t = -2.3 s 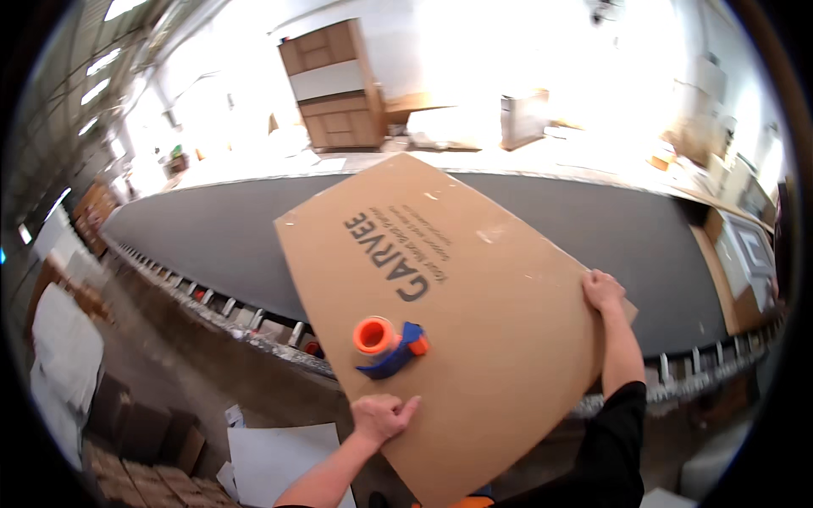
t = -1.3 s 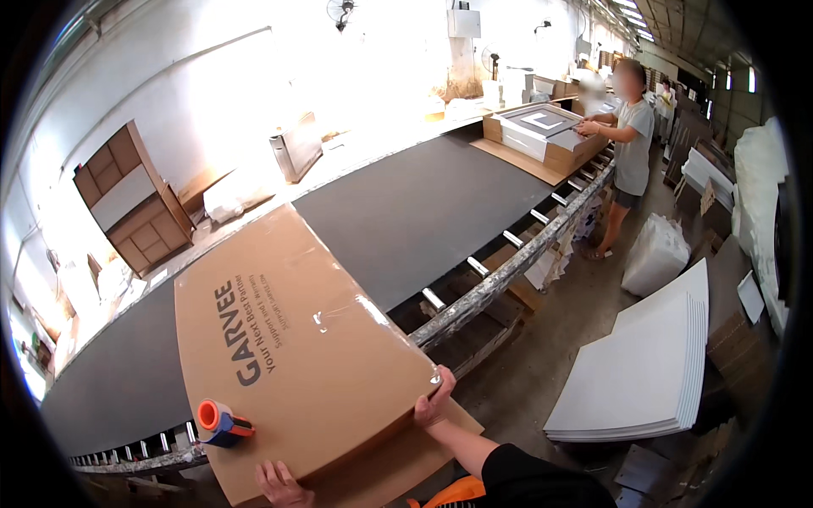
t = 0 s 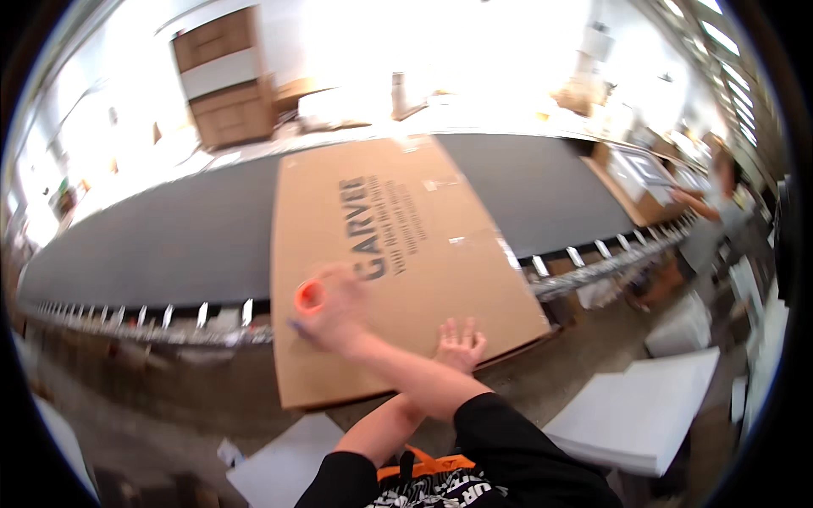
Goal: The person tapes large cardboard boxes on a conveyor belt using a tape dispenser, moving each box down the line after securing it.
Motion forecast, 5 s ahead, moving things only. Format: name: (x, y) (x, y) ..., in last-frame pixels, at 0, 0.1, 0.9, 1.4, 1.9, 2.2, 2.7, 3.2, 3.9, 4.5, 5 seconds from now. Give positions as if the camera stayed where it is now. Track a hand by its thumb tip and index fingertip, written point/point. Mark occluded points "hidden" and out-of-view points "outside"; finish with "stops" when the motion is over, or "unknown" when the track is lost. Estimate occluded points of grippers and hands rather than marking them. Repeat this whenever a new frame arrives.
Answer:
orange and blue tape dispenser: (313, 305) (309, 310) (435, 283) (496, 264) (459, 366) (440, 408) (421, 441) (322, 425) (487, 419) (507, 398) (431, 393)
large GARVEE cardboard box: (394, 267) (359, 274) stops
left hand: (473, 352)/(475, 336) (462, 355)/(464, 337) (433, 382)/(438, 343) (429, 373)/(439, 333) (424, 379)/(436, 341) (429, 379)/(439, 340) (286, 413)/(276, 369) (289, 411)/(274, 370) (306, 423)/(284, 364) (452, 368)/(448, 330) (468, 365)/(465, 357)
right hand: (309, 305)/(325, 278) (299, 335)/(293, 310) (449, 282)/(451, 269) (514, 258)/(503, 245) (485, 387)/(488, 380) (444, 425)/(443, 407) (417, 450)/(423, 424) (308, 443)/(321, 434) (492, 424)/(493, 403) (518, 394)/(504, 373) (446, 396)/(463, 378)

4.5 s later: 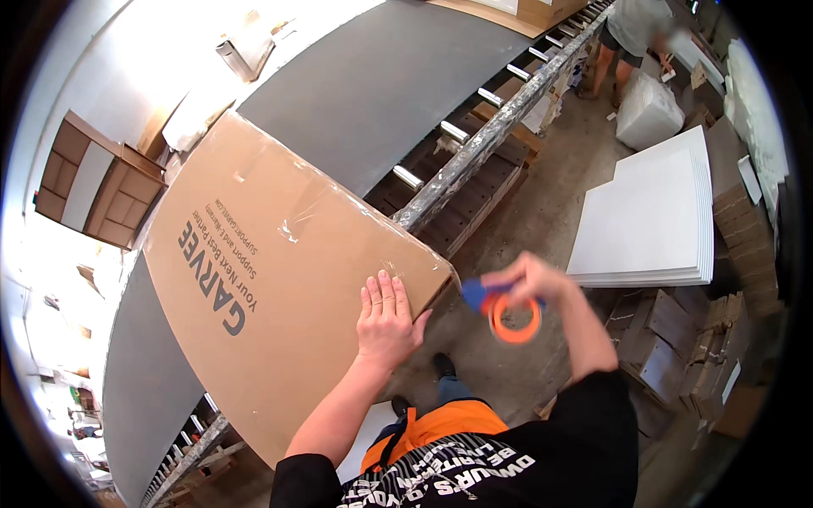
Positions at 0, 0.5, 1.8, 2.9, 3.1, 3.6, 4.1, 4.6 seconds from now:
orange and blue tape dispenser: (506, 310) (423, 351) (283, 455) (383, 475) (454, 458) (489, 402) (450, 284) (457, 340)
large GARVEE cardboard box: (280, 279) (280, 279) (280, 279) (280, 279) (280, 279) (280, 279) (280, 279) (241, 295)
left hand: (425, 314)/(393, 281) (442, 299)/(435, 289) (283, 434)/(310, 431) (310, 444)/(315, 406) (393, 357)/(383, 294) (400, 336)/(381, 276) (426, 308)/(383, 258) (412, 323)/(397, 297)
right hand: (513, 307)/(485, 287) (433, 354)/(442, 320) (281, 460)/(283, 440) (381, 483)/(390, 460) (452, 463)/(468, 444) (486, 406)/(499, 381) (454, 281)/(444, 254) (456, 342)/(433, 338)

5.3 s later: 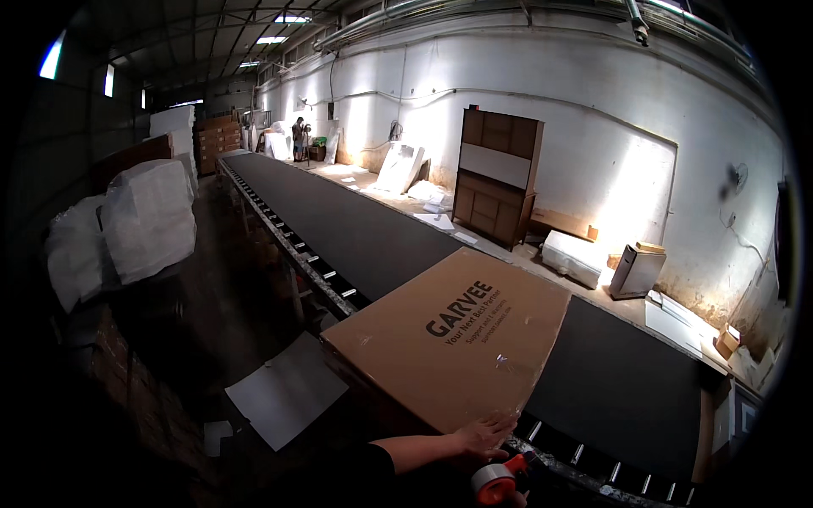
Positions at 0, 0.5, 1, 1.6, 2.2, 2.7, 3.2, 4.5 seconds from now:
orange and blue tape dispenser: (499, 480) (472, 460) (486, 449) outside outside outside hidden outside
large GARVEE cardboard box: (457, 337) (448, 335) (446, 326) (662, 358) stops
left hand: (502, 455)/(513, 423) (399, 387)/(375, 372) (404, 368)/(394, 362) (296, 422)/(299, 416) (354, 412)/(358, 409) (435, 493)/(439, 488) (487, 507)/(485, 505) outside
right hand: (507, 491)/(509, 472) (477, 465)/(493, 438) (491, 459)/(495, 448) outside outside outside outside outside

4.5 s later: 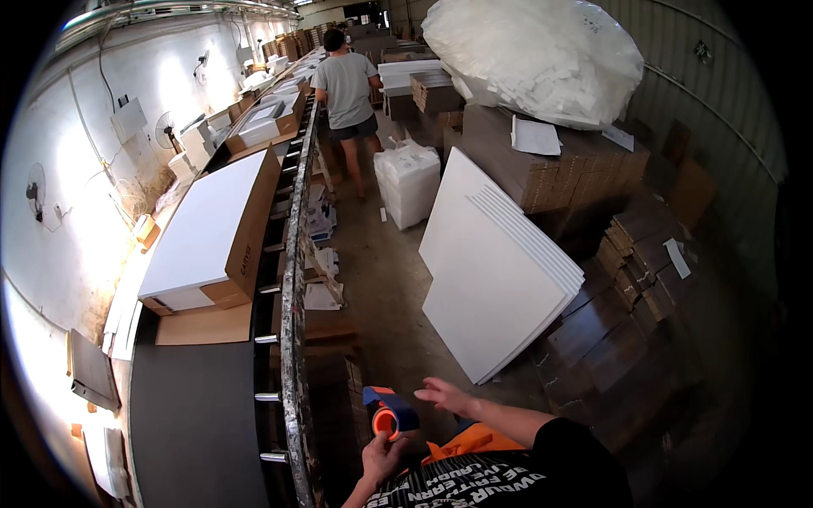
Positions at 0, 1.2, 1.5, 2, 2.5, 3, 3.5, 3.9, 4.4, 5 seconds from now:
orange and blue tape dispenser: (389, 414) (365, 285) (280, 253) (225, 328) (223, 298) (237, 296) (247, 296) (256, 286) (260, 291) (261, 292)
left hand: (405, 441)/(394, 439) (374, 276)/(361, 280) (291, 232)/(282, 232) (256, 348)/(242, 355) (255, 314)/(249, 319) (262, 261)/(254, 263) (272, 260)/(263, 263) (279, 245)/(270, 248) (284, 259)/(276, 262) (284, 263)/(280, 263)
right hand: (420, 391)/(427, 379) (545, 305)/(565, 285) (473, 256)/(478, 229) (308, 217)/(296, 201) (268, 228)/(249, 223) stops

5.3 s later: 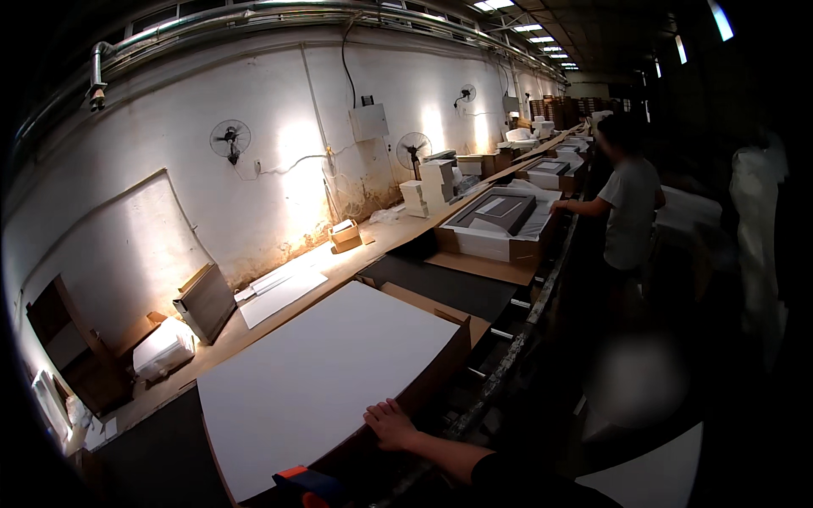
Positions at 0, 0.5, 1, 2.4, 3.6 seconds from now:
orange and blue tape dispenser: (309, 489) (308, 492) (354, 470) (448, 322) (448, 322)
large GARVEE cardboard box with white foam packing: (328, 381) (328, 381) (328, 381) (312, 379) (260, 416)
left hand: outside outside (369, 495)/(359, 491) (351, 480)/(343, 458) (235, 488)/(214, 483)
right hand: (380, 437)/(366, 416) (376, 440)/(364, 421) (379, 484)/(374, 440) (428, 386)/(414, 360) (398, 441)/(352, 419)

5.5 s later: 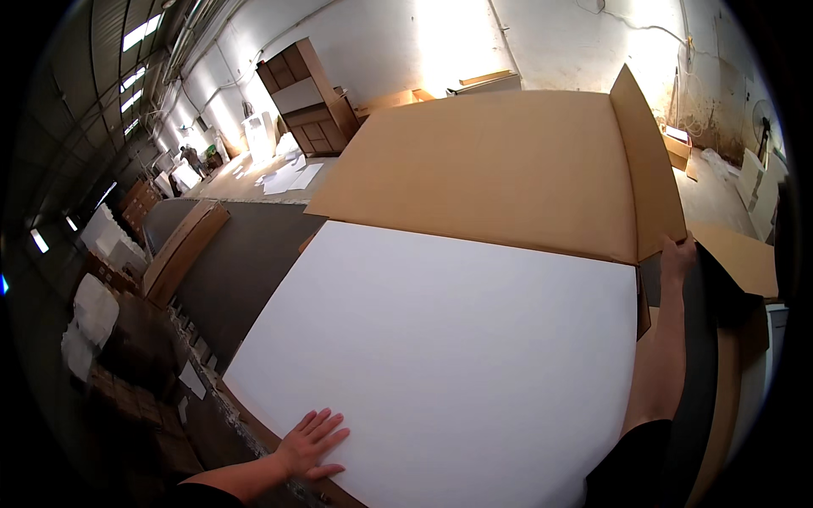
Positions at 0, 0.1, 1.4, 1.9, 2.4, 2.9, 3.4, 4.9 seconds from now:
large GARVEE cardboard box with white foam packing: (457, 349) (458, 346) (401, 373) (450, 399) (477, 410) (490, 389) (498, 382) (359, 370)
left hand: (344, 468)/(345, 432) (347, 465)/(349, 428) (341, 451)/(346, 435) (319, 439)/(323, 422) (466, 302)/(474, 272) (521, 231)/(502, 217) (504, 224)/(494, 211) (378, 481)/(421, 465)
right hand: (664, 231)/(672, 228) (673, 253)/(679, 243) (440, 484)/(454, 478) outside (425, 507)/outside outside outside outside

